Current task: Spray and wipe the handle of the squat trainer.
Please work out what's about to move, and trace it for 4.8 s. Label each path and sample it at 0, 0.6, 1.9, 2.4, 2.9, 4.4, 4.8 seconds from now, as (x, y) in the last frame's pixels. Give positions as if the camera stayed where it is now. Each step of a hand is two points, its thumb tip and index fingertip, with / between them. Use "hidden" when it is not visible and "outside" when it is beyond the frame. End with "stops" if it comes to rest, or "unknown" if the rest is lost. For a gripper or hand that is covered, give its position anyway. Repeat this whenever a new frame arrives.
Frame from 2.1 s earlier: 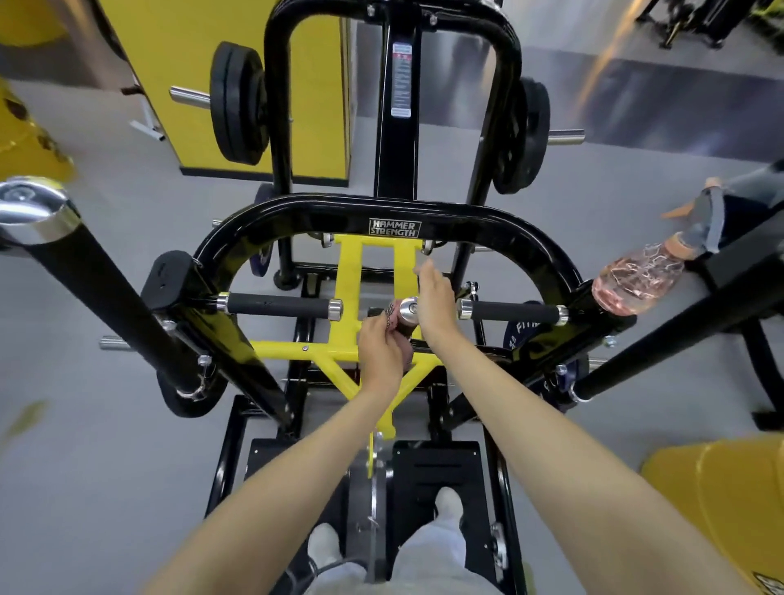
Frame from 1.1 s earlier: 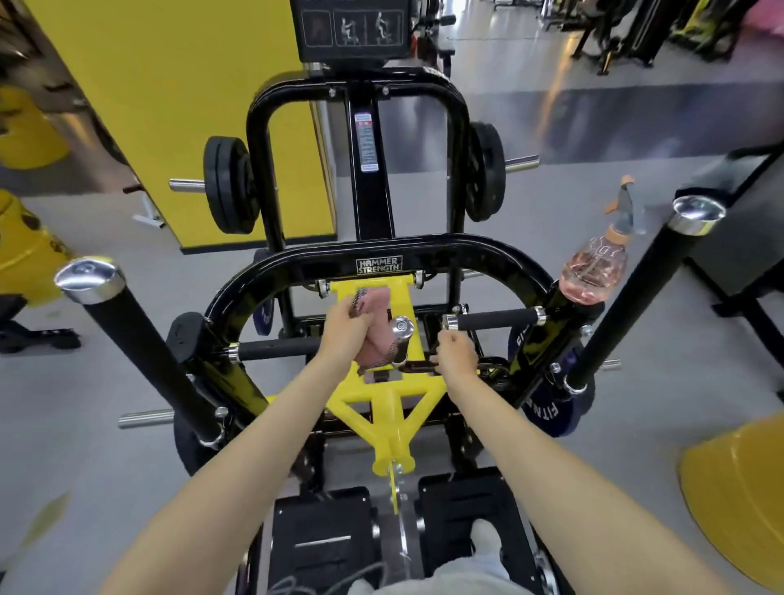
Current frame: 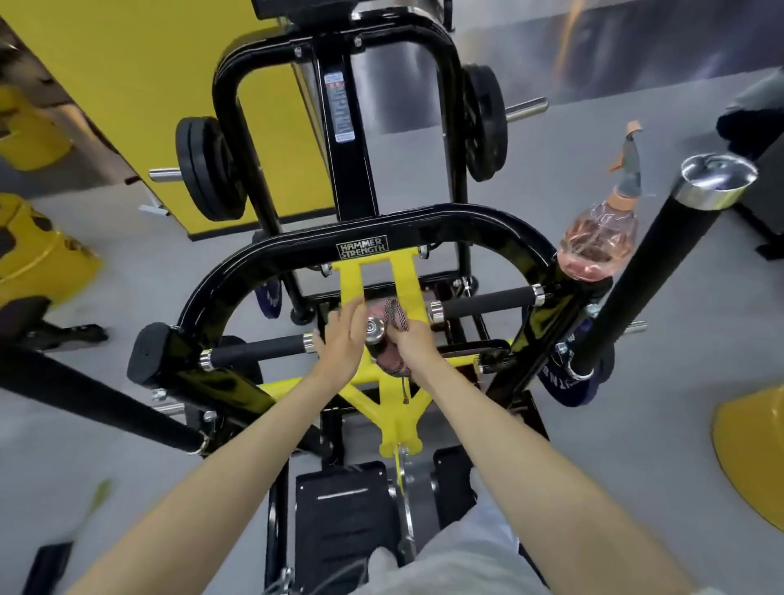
pink cleaning cloth: (392, 336) (398, 352) (352, 318) (427, 398) (435, 395) (471, 335) (506, 332)
left hand: (362, 308)/(364, 298) (358, 308)/(365, 299) (303, 315)/(315, 314) (347, 387)/(353, 390) (425, 385)/(418, 382) (448, 374)/(450, 340) (505, 354)/(502, 328)
right hand: (384, 327)/(378, 328) (390, 333)/(382, 333) (349, 315)/(338, 316) (435, 384)/(430, 376) (427, 380)/(426, 378) (509, 375)/(502, 376) (522, 367)/(510, 365)

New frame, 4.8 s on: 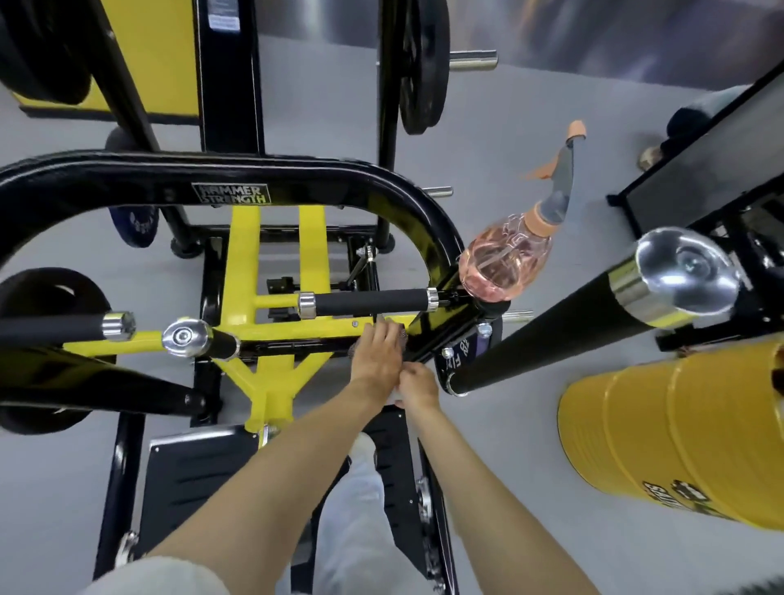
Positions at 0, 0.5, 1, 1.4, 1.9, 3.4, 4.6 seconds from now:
pink cleaning cloth: (394, 329) (316, 328) (244, 367) hidden hidden (236, 376) (381, 334)
left hand: (388, 353)/(391, 322) (308, 347)/(310, 315) (258, 383)/(239, 345) (291, 346)/(290, 344) (398, 343)/(389, 323) (239, 383)/(227, 334) (386, 352)/(395, 348)
right hand: (402, 372)/(390, 369) (375, 369)/(386, 332) (342, 370)/(341, 326) (374, 380)/(381, 335) (398, 364)/(399, 346) (316, 384)/(324, 333) (383, 344)/(383, 320)

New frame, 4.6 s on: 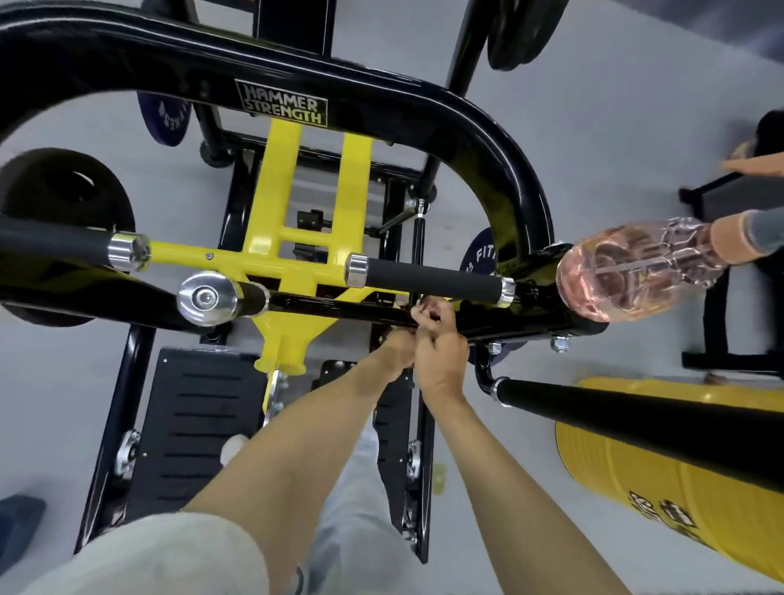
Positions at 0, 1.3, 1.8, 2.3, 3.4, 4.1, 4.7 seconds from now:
pink cleaning cloth: (424, 312) (302, 344) (290, 333) (268, 314) (380, 323) (419, 326) (414, 300)
left hand: (425, 332)/(437, 332) (298, 358)/(301, 321) (292, 337)/(267, 299) (328, 341)/(261, 318) (387, 334)/(360, 314) (400, 342)/(424, 324) (400, 308)/(411, 314)
right hand: (427, 326)/(431, 298) (387, 377)/(404, 325) (397, 386)/(422, 339) (415, 351)/(418, 299) (433, 304)/(420, 292) (454, 319)/(430, 323) (447, 324)/(430, 321)

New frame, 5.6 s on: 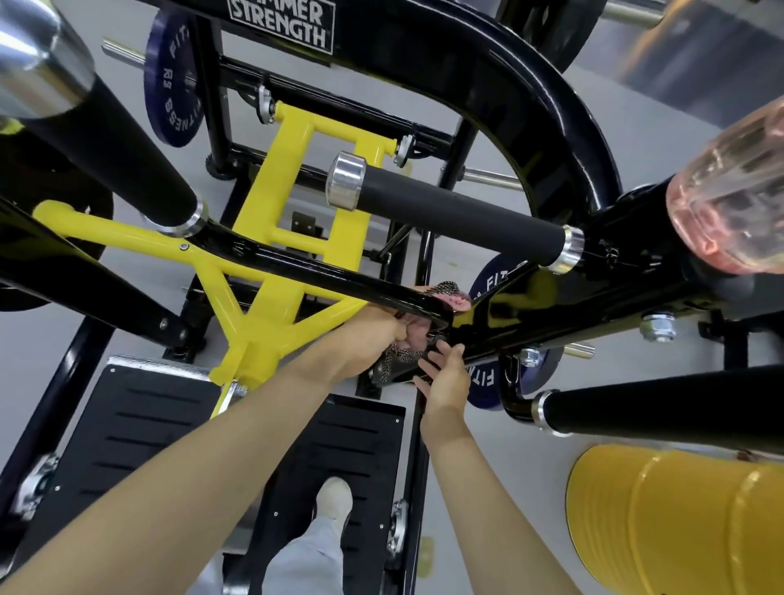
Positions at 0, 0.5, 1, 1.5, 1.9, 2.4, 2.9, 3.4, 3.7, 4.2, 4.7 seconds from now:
pink cleaning cloth: (420, 329) (412, 346) (406, 361) (459, 351) (473, 314) (433, 349) (319, 394) (317, 401) (362, 352) (399, 357) (425, 386)
clear pink spray bottle: (737, 194) (737, 194) (737, 194) (737, 194) (737, 194) (737, 194) (737, 194) (737, 194) (737, 194) (708, 192) (566, 209)
left hand: (397, 338)/(415, 333) (394, 332)/(414, 308) (388, 377)/(408, 350) (436, 375)/(451, 365) (445, 347)/(456, 316) (388, 357)/(417, 343) (336, 368)/(347, 367) (287, 417)/(331, 342) (366, 299)/(399, 226) outside outside
right hand: (454, 347)/(434, 342) (423, 371)/(436, 335) (423, 380)/(437, 343) (434, 379)/(427, 370) (434, 394)/(431, 376) (432, 402)/(438, 374) (391, 403)/(390, 398) (332, 386)/(307, 383) (378, 315)/(365, 329) (385, 315)/(420, 293) (418, 363)/(429, 349)

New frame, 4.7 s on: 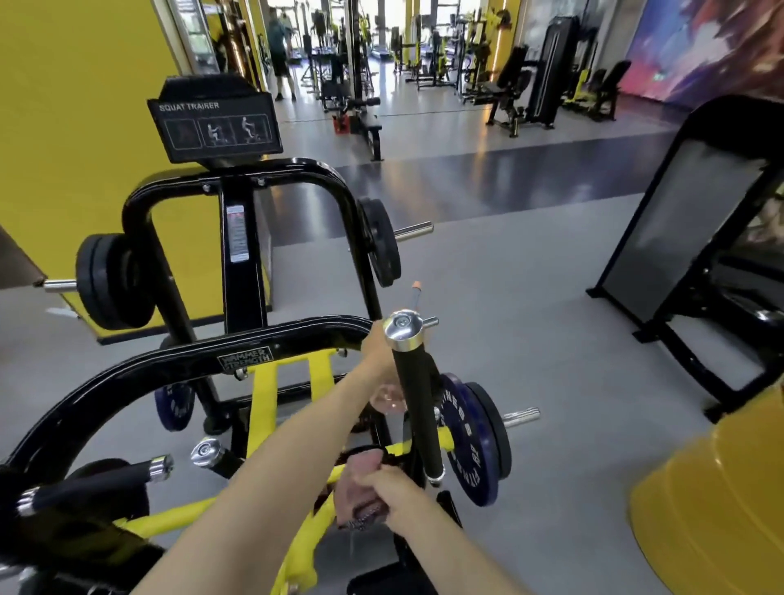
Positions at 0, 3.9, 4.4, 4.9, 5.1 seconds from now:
pink cleaning cloth: (359, 488) (397, 357) (423, 351) (437, 405) (465, 361)
clear pink spray bottle: (390, 380) hidden hidden (360, 408) (358, 412)
right hand: (346, 479)/(359, 472) (411, 347)/(402, 355) (404, 387)/(408, 397) (451, 421)/(441, 419) (471, 369)/(454, 361)

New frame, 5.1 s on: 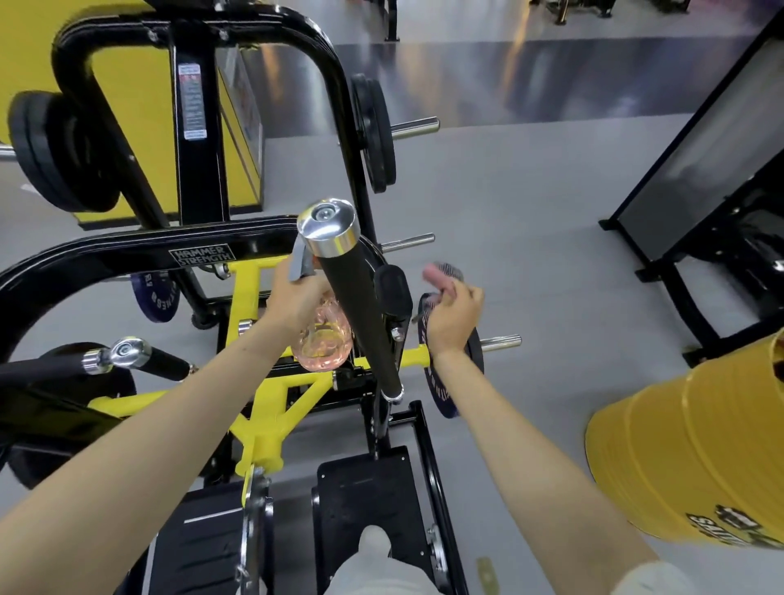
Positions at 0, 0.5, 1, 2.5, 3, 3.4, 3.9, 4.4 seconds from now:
pink cleaning cloth: (441, 282) (416, 303) (413, 346) (171, 505) (72, 508) (4, 531) outside outside
clear pink spray bottle: (320, 325) (327, 339) (344, 363) (83, 500) outside outside outside outside
left hand: (335, 278)/(331, 277) (338, 282)/(333, 264) (358, 310)/(359, 301) (121, 463)/(133, 420) outside outside outside outside
right hand: (446, 292)/(428, 281) (420, 331)/(405, 324) (413, 352)/(411, 352) (149, 454)/(156, 495) outside/(7, 495) outside outside outside

